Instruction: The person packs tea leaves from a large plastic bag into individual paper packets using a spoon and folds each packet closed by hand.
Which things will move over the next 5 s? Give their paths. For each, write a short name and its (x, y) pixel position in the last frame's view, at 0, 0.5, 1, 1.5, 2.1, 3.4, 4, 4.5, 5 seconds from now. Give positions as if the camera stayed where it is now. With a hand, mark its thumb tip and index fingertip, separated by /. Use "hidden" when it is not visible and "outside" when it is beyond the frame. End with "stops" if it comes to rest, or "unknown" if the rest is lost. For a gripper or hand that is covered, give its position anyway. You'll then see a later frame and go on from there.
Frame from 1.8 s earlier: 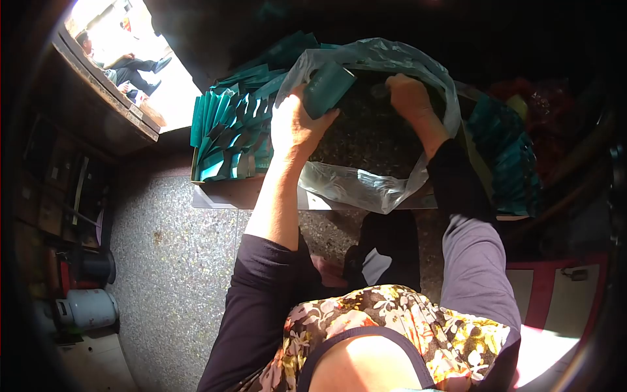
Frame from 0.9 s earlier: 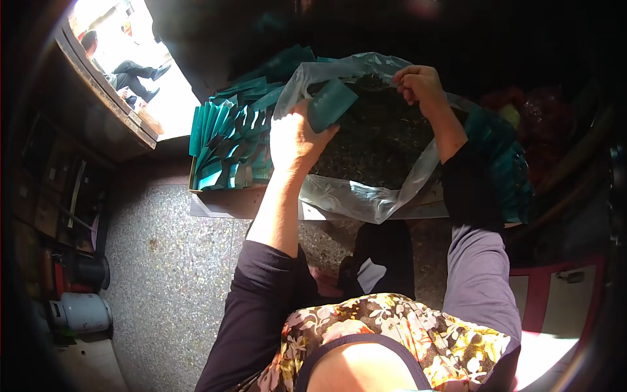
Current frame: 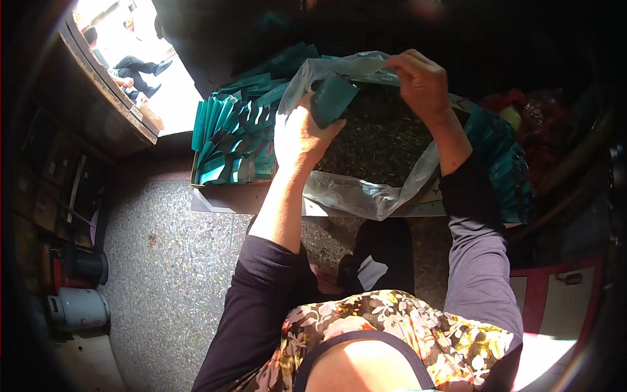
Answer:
teal paper packet: (333, 99) (325, 96) (329, 98) (341, 99) (338, 95) (339, 95) (338, 96) (347, 83) (389, 103)
clear plastic spoon: (371, 67) (370, 123) (380, 105) (373, 71) (354, 71) (382, 127) stops
left hand: (342, 124)/(312, 95) (335, 119)/(303, 91) (338, 121)/(309, 92) (348, 124)/(318, 93) (353, 118)/(318, 89) (354, 119)/(322, 83) (356, 121)/(320, 82) (358, 117)/(332, 90) (377, 144)/(372, 110)
right hand: (397, 67)/(388, 64) (378, 117)/(369, 115) (397, 102)/(388, 100) (394, 66)/(384, 68) (367, 56)/(360, 56) (373, 92)/(366, 71) (366, 85)/(360, 78) (384, 73)/(376, 62) (419, 96)/(418, 87)

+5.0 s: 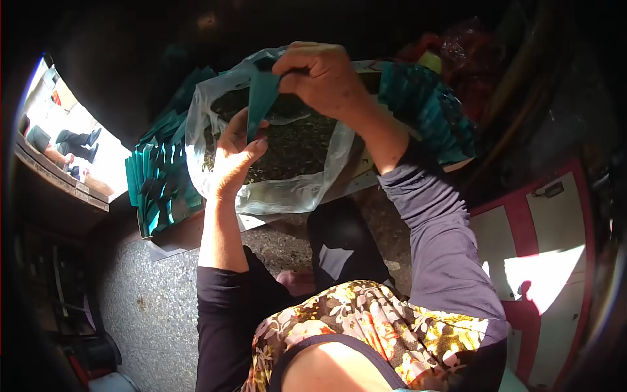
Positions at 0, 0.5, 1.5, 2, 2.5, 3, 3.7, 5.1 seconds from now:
teal paper packet: (262, 99) (421, 92) (412, 96) (412, 97) hidden hidden hidden hidden
teal paper packet: hidden hidden hidden hidden hidden hidden (197, 82) (242, 116)
left hand: (265, 142)/(258, 111) (262, 133)/(245, 107) (266, 137)/(254, 114) (268, 137)/(257, 115) (266, 142)/(259, 125) (245, 148)/(239, 135) (200, 162)/(187, 148) (250, 143)/(219, 112)
right hand: (284, 79)/(278, 72) (426, 83)/(423, 75) (419, 96)/(418, 90) (422, 96)/(421, 88) (406, 80)/(401, 69) (204, 67)/(200, 62) (203, 70)/(204, 65) (262, 113)/(257, 105)

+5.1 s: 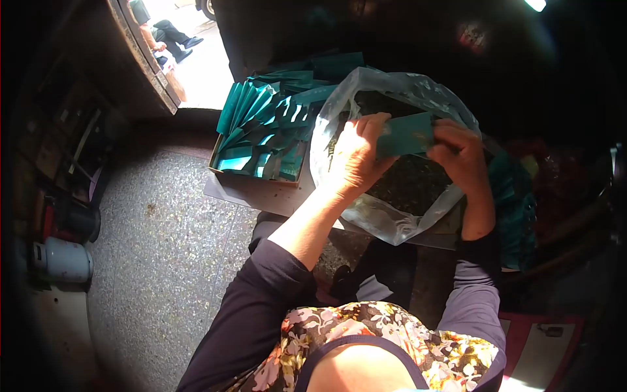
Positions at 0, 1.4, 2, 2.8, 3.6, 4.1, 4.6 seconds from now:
teal paper packet: (405, 135) (404, 146) (395, 138) (370, 118) stops
left hand: (389, 159)/(385, 115) (389, 168)/(392, 125) (384, 160)/(381, 119) (371, 141)/(354, 104) stops
right hand: (430, 149)/(427, 138) (415, 172)/(408, 154) (412, 165)/(401, 149) (438, 158)/(430, 149) (506, 267)/(472, 260) (524, 276)/(493, 270) (534, 294)/(505, 283)

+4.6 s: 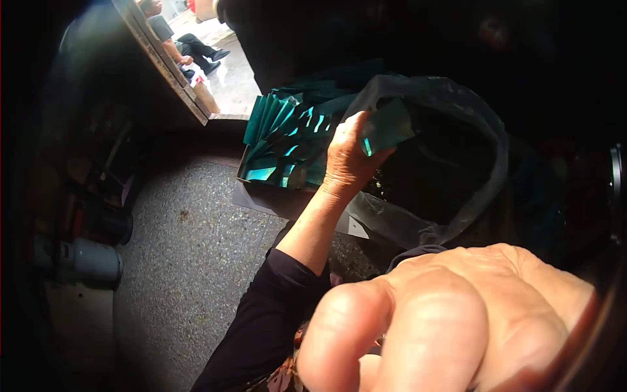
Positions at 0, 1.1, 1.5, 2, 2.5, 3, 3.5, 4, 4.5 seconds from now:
teal paper packet: (388, 127) (400, 133) (400, 132) (402, 128) (409, 140) (423, 159) stops
left hand: (389, 150)/(370, 112) (397, 157)/(382, 118) (397, 154)/(383, 116) (399, 149)/(383, 108) (397, 158)/(393, 113) outside/(344, 289) (359, 338)/(344, 294) (414, 250)/(395, 247) (380, 162)/(407, 155)
right hand: (511, 344)/(473, 325) (535, 322)/(525, 279) (514, 317)/(548, 151) (442, 152)/(452, 125) (426, 151)/(427, 135) (449, 165)/(451, 152) (447, 168)/(449, 156) (448, 167)/(449, 154) (448, 166)/(451, 150)

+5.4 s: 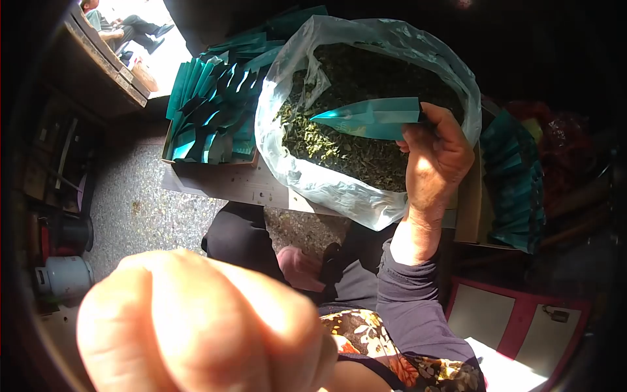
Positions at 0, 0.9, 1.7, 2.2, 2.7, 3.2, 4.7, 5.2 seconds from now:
teal paper packet: (370, 119) (368, 120) (375, 118) (370, 120) (371, 120) (380, 157) (372, 104) (325, 76)
right hand: (406, 125)/(410, 110) (400, 126)/(405, 109) (405, 124)/(411, 105) (399, 119)/(406, 101) (395, 120)/(402, 103) (413, 149)/(405, 137) (390, 139)/(375, 112) (418, 99)/(409, 79)

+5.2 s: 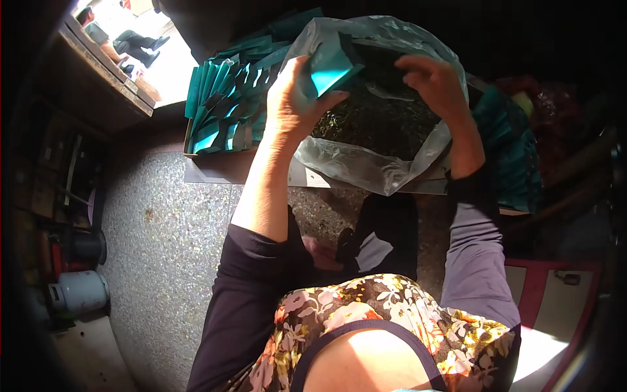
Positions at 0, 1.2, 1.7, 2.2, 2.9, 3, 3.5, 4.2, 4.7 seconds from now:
teal paper packet: (331, 67) (309, 60) (306, 64) (333, 69) stops
clear plastic spoon: (386, 93) (375, 85) (381, 91) (383, 95) (481, 95) stops
left hand: (340, 95)/(311, 59) (327, 85)/(298, 57) (326, 83)/(296, 58) (348, 91)/(318, 62) (341, 92)/(312, 64) (338, 94)/(310, 64) (339, 91)/(309, 63) (342, 92)/(310, 63) (337, 95)/(308, 65)
right hand: (408, 79)/(399, 64) (391, 91)/(388, 88) (396, 97)/(392, 94) (399, 98)/(395, 94) (505, 222)/(492, 211) (504, 226)/(488, 214) (476, 113)/(457, 122) (450, 72)/(436, 72) (554, 206)/(425, 148)

